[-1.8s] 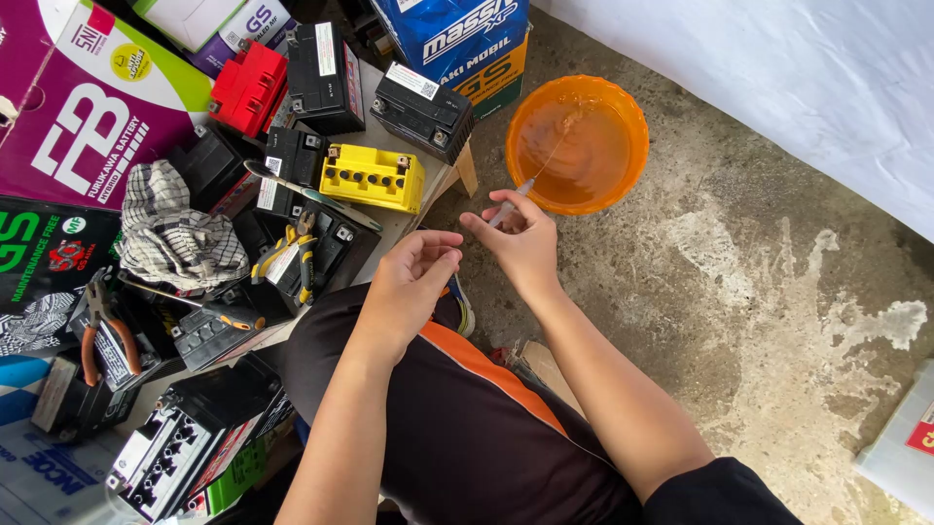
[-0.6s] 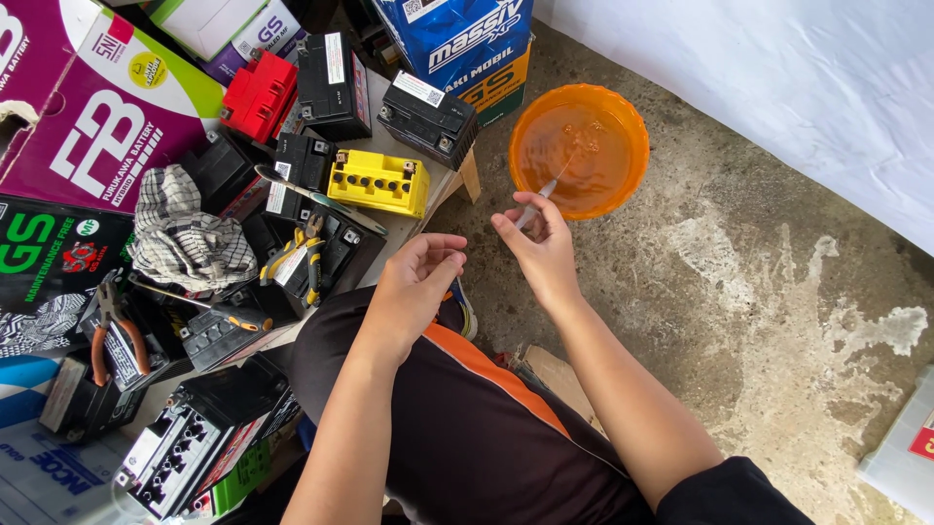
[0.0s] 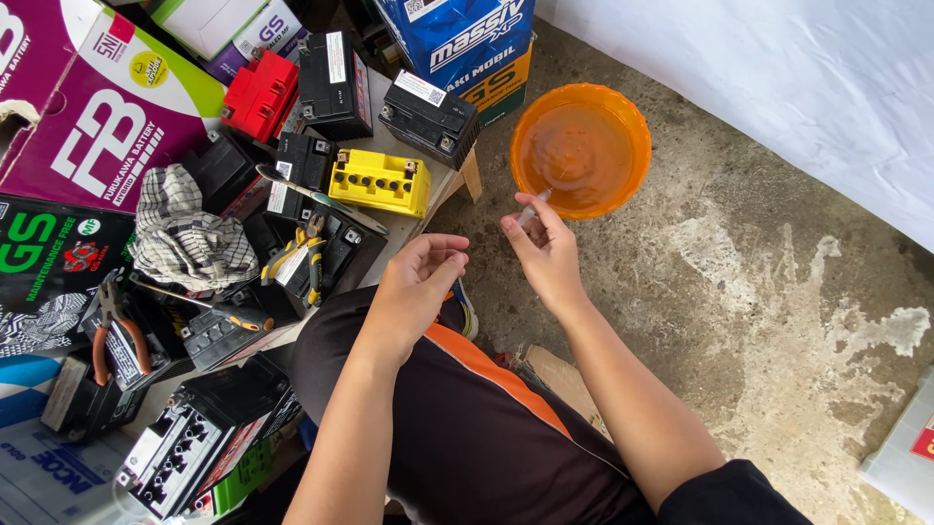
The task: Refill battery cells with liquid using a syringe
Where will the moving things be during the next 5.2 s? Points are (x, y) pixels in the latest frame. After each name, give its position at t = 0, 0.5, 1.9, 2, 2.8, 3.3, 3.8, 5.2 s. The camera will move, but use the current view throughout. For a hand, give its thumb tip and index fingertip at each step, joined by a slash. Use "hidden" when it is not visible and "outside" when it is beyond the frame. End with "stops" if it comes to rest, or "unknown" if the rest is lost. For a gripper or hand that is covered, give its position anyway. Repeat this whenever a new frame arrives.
clear plastic syringe with needle: (531, 210) (535, 207) (539, 204) (539, 204) (512, 208) (413, 288) (215, 438) (104, 489)
left hand: (460, 258)/(468, 245) (460, 260)/(468, 245) (461, 258)/(470, 245) (461, 258)/(470, 245) (455, 276)/(465, 255) (208, 495)/(169, 502) (61, 465)/(39, 453) (113, 491)/(48, 424)
right hand: (509, 221)/(519, 199) (506, 222)/(511, 205) (512, 212)/(509, 206) (513, 212)/(510, 206) (493, 225)/(492, 198) (459, 284)/(429, 261) (219, 419)/(213, 424) (79, 499)/(61, 483)

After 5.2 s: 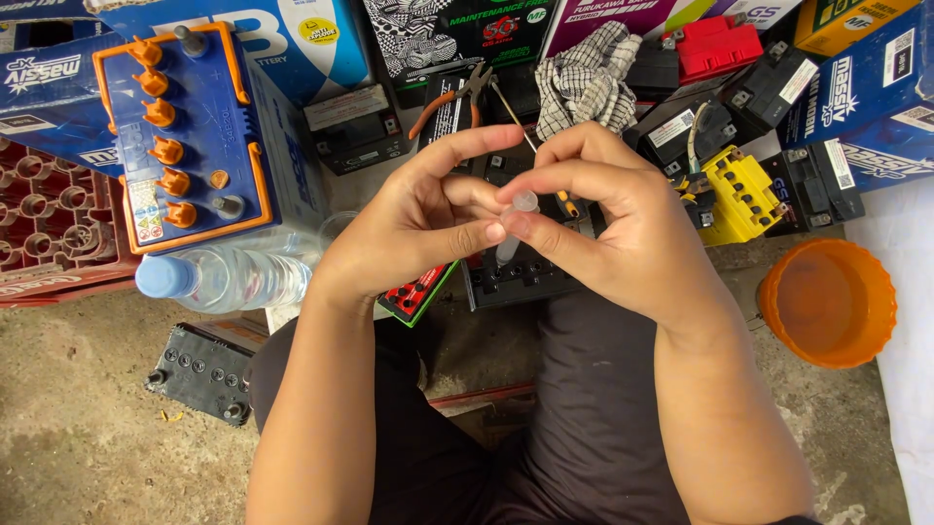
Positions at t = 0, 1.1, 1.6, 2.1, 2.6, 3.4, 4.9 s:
clear plastic syringe with needle: (514, 233) (501, 226) (491, 221) (491, 220) (486, 220) (481, 212) (482, 212)
left hand: (497, 237)/(512, 136) (494, 208)/(496, 97) (484, 203)/(485, 93) (479, 201)/(494, 107) (475, 196)/(471, 95) (466, 190)/(469, 108) (473, 191)/(467, 116)
right hand: (510, 225)/(511, 198) (500, 202)/(486, 190) (489, 192)/(472, 180) (487, 181)/(465, 172) (482, 179)/(465, 188) (474, 163)/(459, 165) (477, 157)/(453, 155)

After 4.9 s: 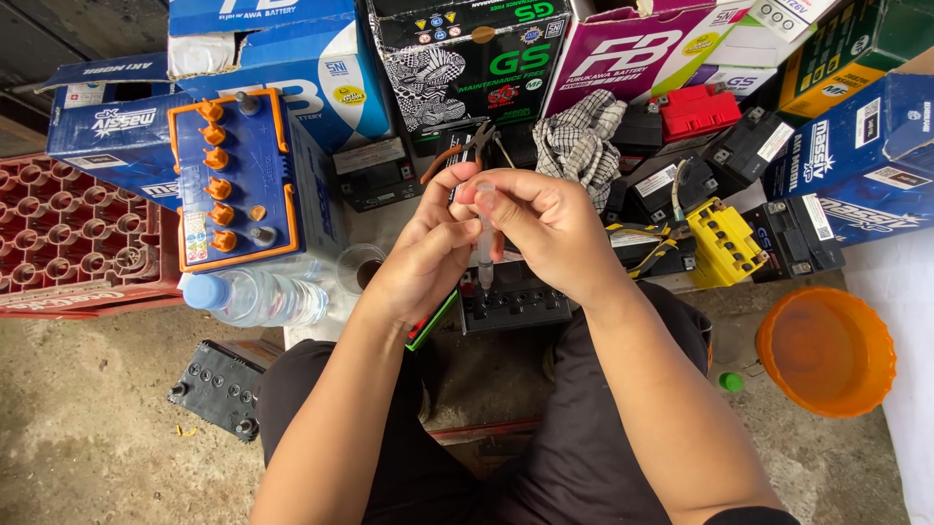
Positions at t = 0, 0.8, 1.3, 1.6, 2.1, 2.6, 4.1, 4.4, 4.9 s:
clear plastic syringe with needle: (485, 242) (488, 235) (489, 232) (489, 232) (489, 233) (490, 237) (435, 224) (509, 311) (738, 411)
left hand: (477, 225)/(476, 164) (480, 226)/(479, 169) (480, 228)/(484, 169) (480, 227)/(485, 171) (480, 226)/(485, 174) (482, 234)/(506, 194) (432, 237)/(453, 234) (527, 321)/(520, 321) (710, 423)/(740, 425)
right hand: (481, 196)/(462, 194) (487, 176)/(470, 175) (486, 170)/(471, 174) (486, 168)/(471, 174) (489, 168)/(474, 177) (486, 177)/(471, 182) (596, 238)/(625, 180) (652, 388)/(693, 301) (671, 465)/(771, 370)

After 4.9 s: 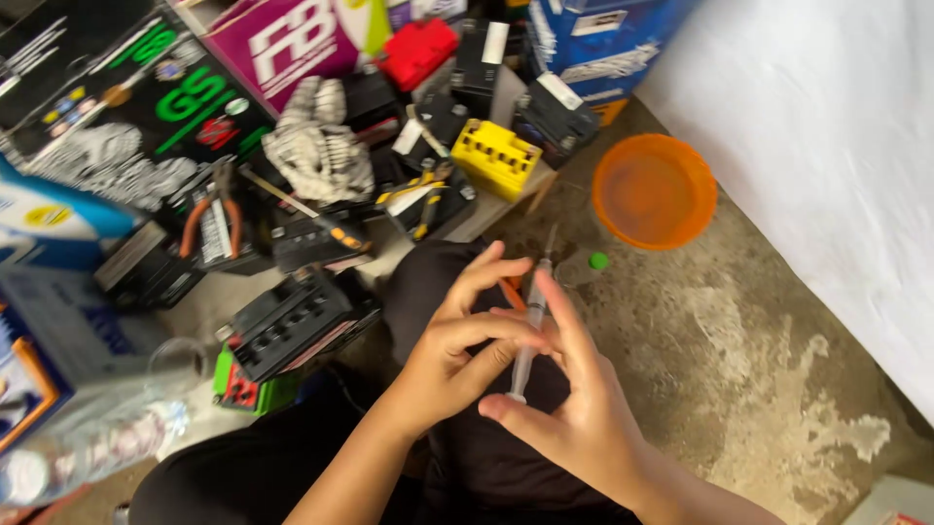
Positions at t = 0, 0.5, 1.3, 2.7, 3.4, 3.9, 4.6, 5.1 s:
clear plastic syringe with needle: (531, 330) (627, 273) (640, 258) (658, 257) stops
left hand: (522, 350)/(537, 342) (580, 277)/(614, 231) (590, 260)/(604, 228) (592, 268)/(603, 238) stops
right hand: (486, 411)/(540, 278) (574, 308)/(610, 254) (599, 262)/(620, 245) (628, 267)/(635, 248) (621, 268)/(634, 250) (623, 265)/(634, 244) (634, 263)/(641, 235) (634, 266)/(649, 242)

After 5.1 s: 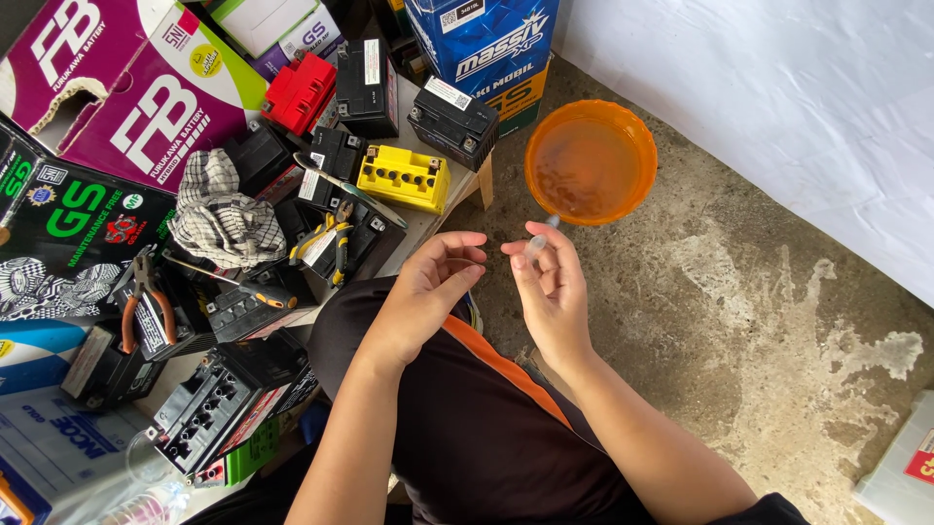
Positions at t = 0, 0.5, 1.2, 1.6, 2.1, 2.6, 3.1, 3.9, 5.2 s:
clear plastic syringe with needle: (540, 239) (546, 233) (540, 240) (517, 247) (406, 313) (206, 419) (170, 430) (107, 446) (120, 444)
left hand: (475, 269)/(483, 238) (477, 270)/(485, 238) (475, 272)/(483, 239) (464, 288)/(469, 253) (278, 415)/(264, 398) (125, 414)/(94, 392) (138, 419)/(103, 394) (128, 447)/(81, 377) (120, 431)/(65, 351)
right hand: (516, 257)/(526, 227) (520, 254)/(524, 231) (519, 253)/(515, 243) (500, 275)/(501, 246) (434, 318)/(413, 292) (213, 409)/(199, 402) (171, 426)/(156, 418) (71, 463)/(50, 452) (75, 455)/(59, 444)

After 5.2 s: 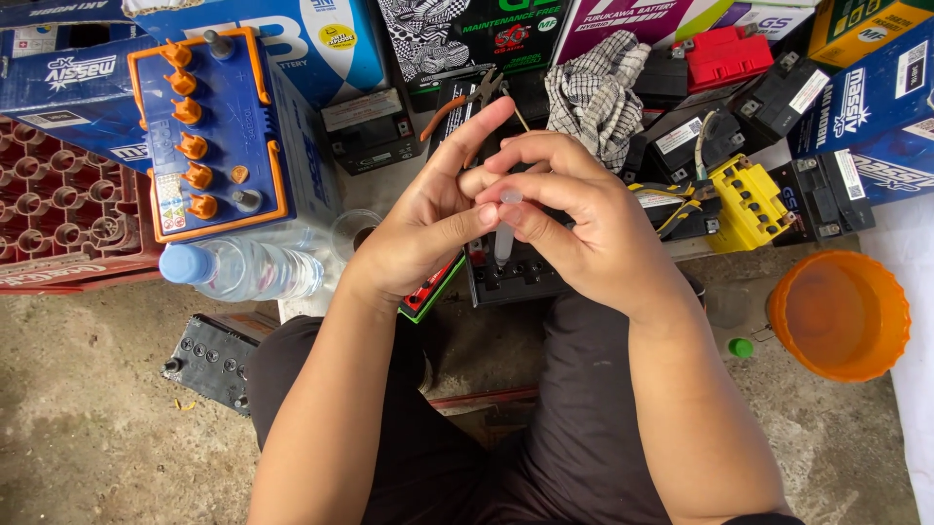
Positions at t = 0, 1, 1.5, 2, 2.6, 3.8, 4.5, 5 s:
clear plastic syringe with needle: (505, 233) (499, 222) (502, 221) (501, 218) (496, 213) stops
left hand: (503, 221)/(505, 108) (491, 202)/(498, 109) (496, 204)/(504, 108) (495, 201)/(506, 115) (489, 200)/(494, 113) (497, 203)/(506, 102) (489, 194)/(504, 116) (492, 189)/(497, 93)
right hand: (499, 216)/(486, 193) (488, 188)/(471, 173) (497, 194)/(488, 189) (491, 182)/(484, 175) (489, 175)/(480, 164) (497, 175)/(476, 172) (488, 168)/(474, 165) (489, 161)/(472, 170)

